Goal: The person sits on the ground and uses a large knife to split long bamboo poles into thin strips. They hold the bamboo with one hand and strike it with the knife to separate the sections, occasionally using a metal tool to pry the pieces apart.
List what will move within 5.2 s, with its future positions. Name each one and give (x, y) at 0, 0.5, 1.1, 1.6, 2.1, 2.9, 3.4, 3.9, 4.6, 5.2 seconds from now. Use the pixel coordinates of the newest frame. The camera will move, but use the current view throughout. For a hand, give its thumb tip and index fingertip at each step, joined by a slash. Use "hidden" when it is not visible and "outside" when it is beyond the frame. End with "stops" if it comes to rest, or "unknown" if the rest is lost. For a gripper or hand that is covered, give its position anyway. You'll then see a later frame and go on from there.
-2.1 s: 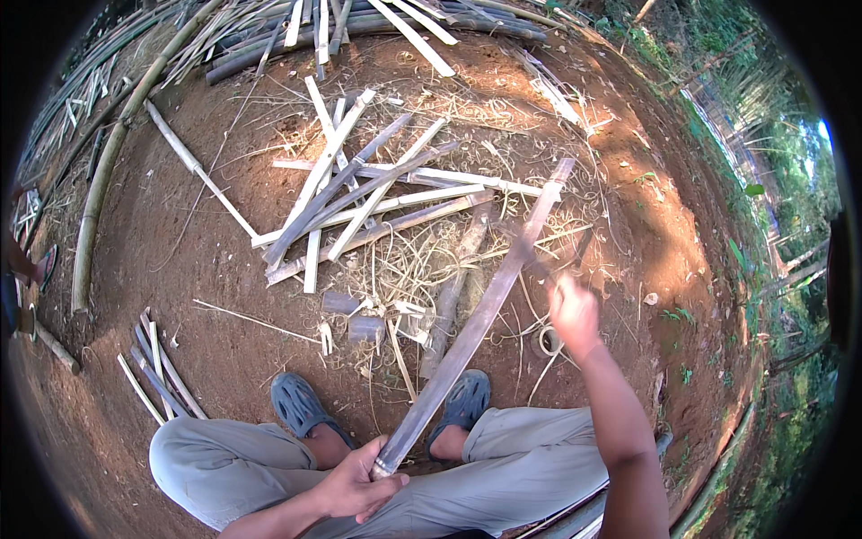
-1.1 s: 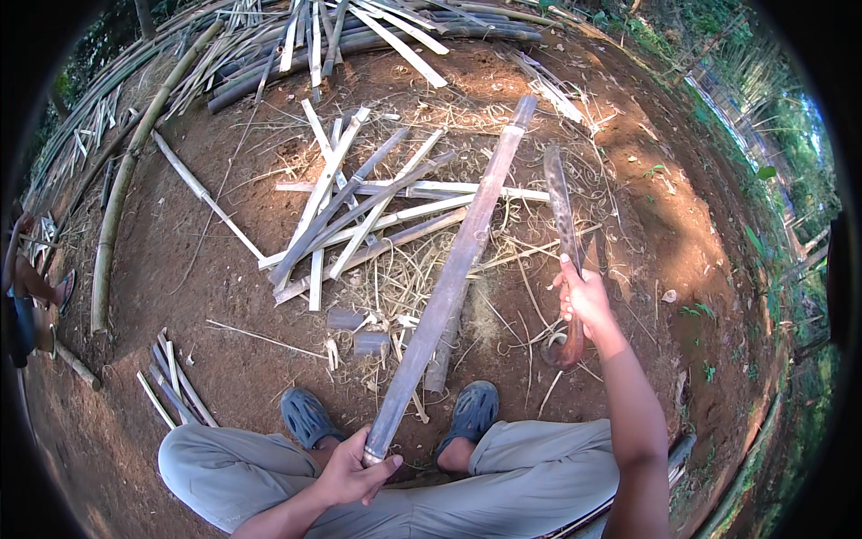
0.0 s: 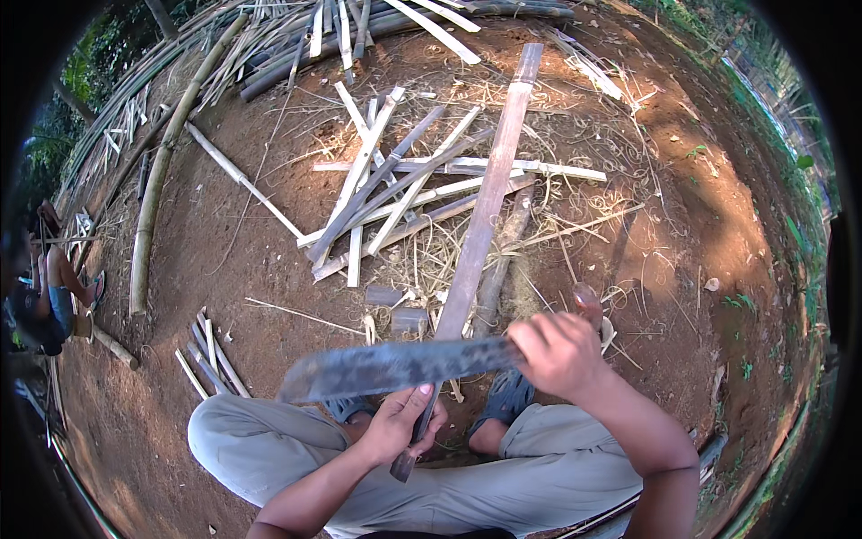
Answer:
large machete with curved wooden handle: (438, 358) (525, 202) (491, 295) (541, 257) (674, 211) (669, 205) (417, 373) (411, 405) (428, 391) (434, 396)
flat bamboo strip with dark outer skin and pale inner face: (473, 256) (495, 287) (494, 290) (517, 317) (574, 294) (516, 287) (421, 315) (421, 333) (440, 325) (472, 309)
left hand: (426, 383)/(438, 412) (438, 409)/(441, 440) (423, 410)/(424, 442) (426, 428)/(419, 460) (442, 428)/(442, 443) (433, 399)/(457, 404) (430, 393)/(425, 386) (436, 410)/(425, 407) (437, 414)/(424, 417) (443, 423)/(429, 421)
right hand: (514, 337)/(524, 338) (564, 257)/(579, 260) (539, 281)/(547, 280) (579, 263)/(587, 259) (674, 208)/(654, 228) (657, 222)/(629, 224) (465, 392)/(478, 378) (465, 401)/(469, 394) (490, 378)/(486, 373) (496, 384)/(495, 382)

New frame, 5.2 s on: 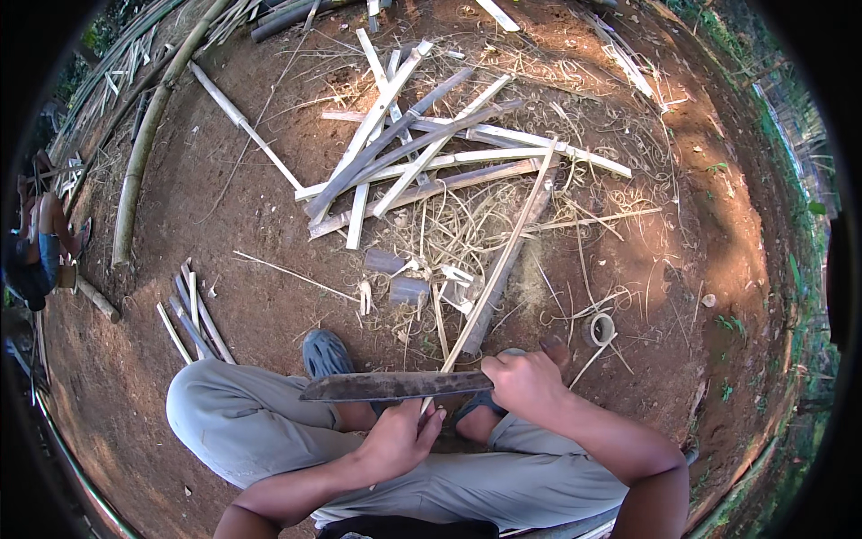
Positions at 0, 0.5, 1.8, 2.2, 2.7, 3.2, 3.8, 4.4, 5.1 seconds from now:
large machete with curved wooden handle: (431, 384) (583, 234) (539, 296) (587, 256) (622, 200) (452, 333) (599, 210) (502, 294) (514, 276)
flat bamboo strip with dark outer skin and pale inner face: (485, 296) (502, 339) (293, 248) (336, 294) (440, 296) (485, 295) (506, 343) (498, 339) (492, 315)
left hand: (440, 416)/(425, 413) (442, 454)/(427, 446) (373, 368)/(351, 346) (255, 314)/(250, 249) (445, 356)/(418, 361) (474, 376)/(462, 381) (478, 413)/(468, 418) (478, 408)/(466, 414) (476, 383)/(470, 393)
right hand: (499, 378)/(498, 375) (614, 282)/(613, 280) (490, 371)/(528, 364) (548, 344)/(591, 329) (586, 275)/(607, 297) (523, 324)/(528, 324) (603, 261)/(603, 262) (567, 290)/(570, 292) (571, 300)/(577, 297)

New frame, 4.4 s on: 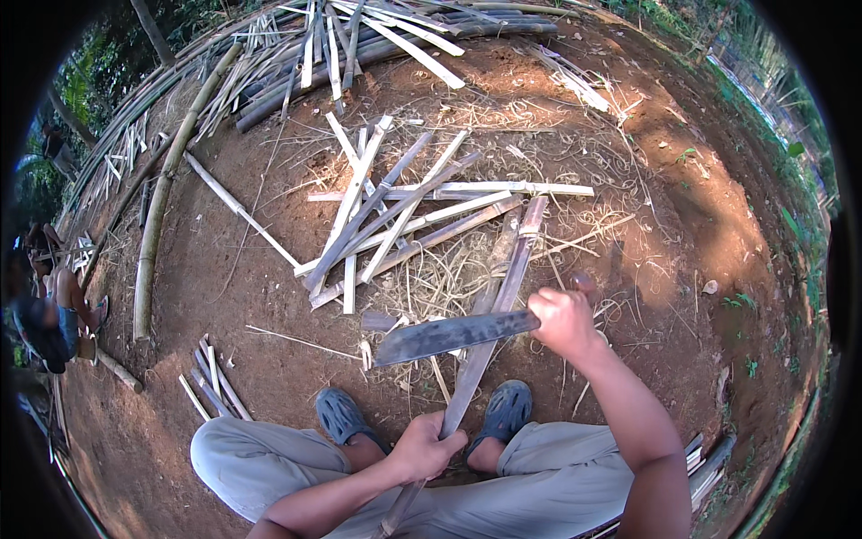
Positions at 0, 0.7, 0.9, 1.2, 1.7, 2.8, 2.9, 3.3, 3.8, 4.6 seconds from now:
large machete with curved wooden handle: (478, 329) (481, 310) (486, 284) (460, 338) (481, 314) (428, 395) (429, 398) (491, 298) (469, 345) (635, 241)
flat bamboo strip with dark outer skin and pale inner face: (474, 367) (461, 345) (434, 345) (300, 300) (313, 281) (475, 301) (478, 299) (473, 307) (470, 327) (506, 359)
left hand: (466, 430)/(455, 437) (457, 406)/(454, 416) (436, 371)/(446, 390) (306, 302)/(345, 298) (266, 309)/(213, 275) (456, 404)/(455, 399) (456, 404)/(456, 398) (459, 395)/(455, 398) (452, 407)/(445, 413) (453, 451)/(446, 453)
right hand: (537, 312)/(540, 314) (538, 320)/(543, 316) (519, 320)/(535, 327) (449, 390)/(459, 396) (470, 377)/(480, 373) (494, 370)/(492, 369) (494, 368)/(493, 368) (546, 310)/(551, 311) (550, 311)/(549, 317) (628, 283)/(631, 281)

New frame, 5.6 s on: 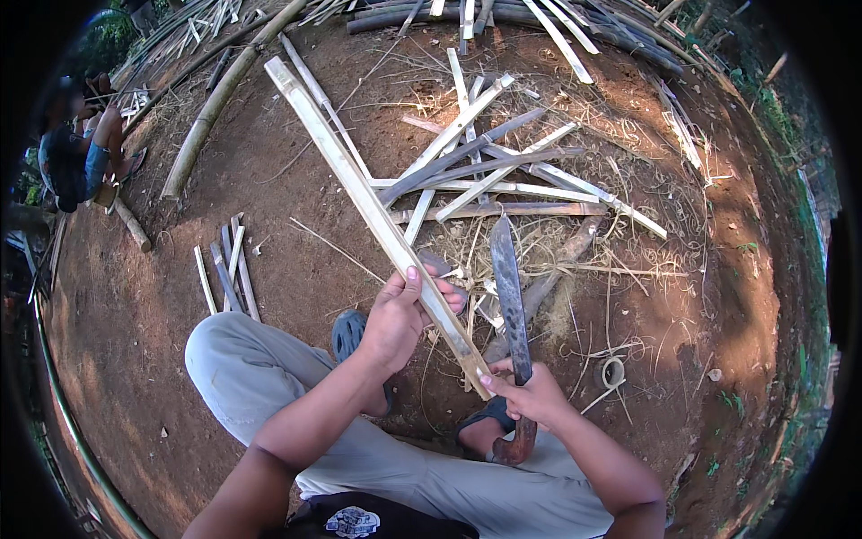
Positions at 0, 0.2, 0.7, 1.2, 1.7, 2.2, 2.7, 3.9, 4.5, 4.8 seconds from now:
large machete with curved wooden handle: (515, 330) (530, 323) (597, 286) (640, 245) (618, 242) (540, 226) (498, 209) (618, 188) (457, 268) (483, 217)
flat bamboo strip with dark outer skin and pale inner face: (380, 222) (388, 240) (423, 282) (483, 258) (451, 58) (337, 116) (344, 145) (445, 311) (471, 296) (466, 294)
left hand: (413, 269)/(437, 276) (419, 269)/(436, 271) (366, 264)/(382, 220) (437, 301)/(391, 279) (504, 83)/(478, 105) (284, 36)/(323, 32) (257, 105)/(283, 86) (472, 259)/(479, 319) (522, 296)/(511, 299) (517, 293)/(493, 295)
right hand: (484, 379)/(487, 377) (495, 374)/(499, 374) (563, 360)/(562, 355) (619, 305)/(624, 298) (572, 317)/(576, 297) (482, 308)/(493, 303) (483, 297)/(496, 297) (606, 173)/(589, 209) (538, 274)/(536, 276) (548, 268)/(549, 262)

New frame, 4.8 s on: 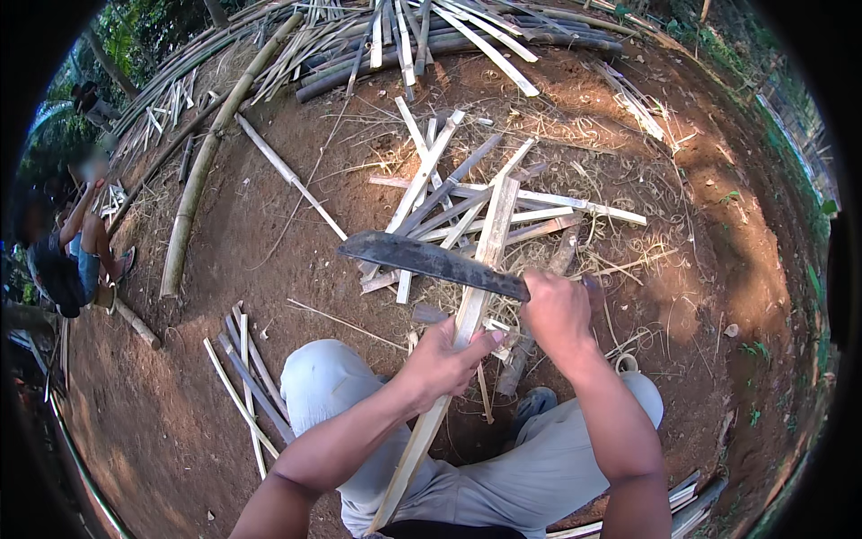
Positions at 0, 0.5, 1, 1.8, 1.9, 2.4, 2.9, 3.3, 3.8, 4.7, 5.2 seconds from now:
large machete with curved wooden handle: (461, 269) (469, 270) (530, 195) (477, 242) (469, 246) (555, 191) (456, 272) (610, 192) (494, 222) (547, 247) (510, 241)
flat bamboo strip with dark outer skin and pale inner face: (458, 350) (463, 353) (471, 358) (461, 356) (459, 353) (464, 354) (462, 350) (503, 399) (457, 350) (350, 194) (269, 172)
left hand: (504, 339)/(483, 344) (504, 363)/(475, 363) (506, 372)/(481, 373) (487, 337)/(478, 369) (483, 342)/(474, 374) (486, 343)/(468, 376) (469, 317)/(478, 351) (494, 368)/(494, 398) (461, 316)/(480, 348) (336, 181)/(378, 178) (282, 212)/(262, 195)
right hand: (532, 300)/(531, 295) (543, 268)/(540, 278) (557, 261)/(561, 269) (538, 264)/(534, 267) (534, 272)/(532, 276) (571, 252)/(569, 253) (532, 287)/(530, 288) (602, 243)/(599, 243) (502, 288)/(515, 295) (505, 269)/(503, 274) (469, 278)/(470, 281)

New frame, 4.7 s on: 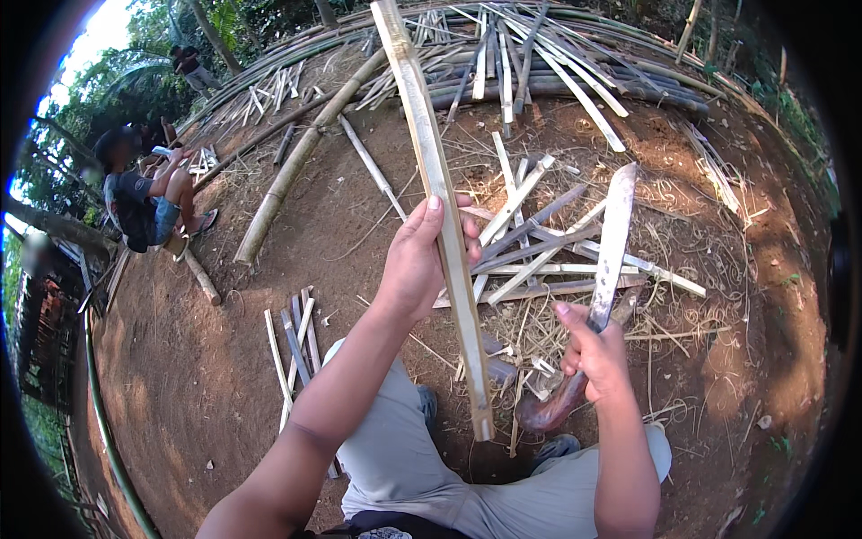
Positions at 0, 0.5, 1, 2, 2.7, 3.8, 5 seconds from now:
large machete with curved wooden handle: (602, 296) (571, 286) (651, 262) (508, 294) (608, 219) (576, 261) (627, 263)
flat bamboo strip with dark outer skin and pale inner face: (444, 216) (381, 182) (422, 254) (597, 219) (596, 247) (589, 243) (556, 286)
left hand: (435, 202)/(470, 208) (389, 217)/(372, 199) (272, 257)/(274, 212) (543, 320)/(547, 334) (534, 350)/(531, 361) (524, 366)/(518, 375) (422, 452)/(424, 462)
right hand: (561, 308)/(559, 314) (529, 310)/(530, 314) (617, 298)/(624, 292) (568, 330)/(566, 331) (619, 282)/(615, 285) (604, 311)/(597, 317) (608, 283)/(611, 295)

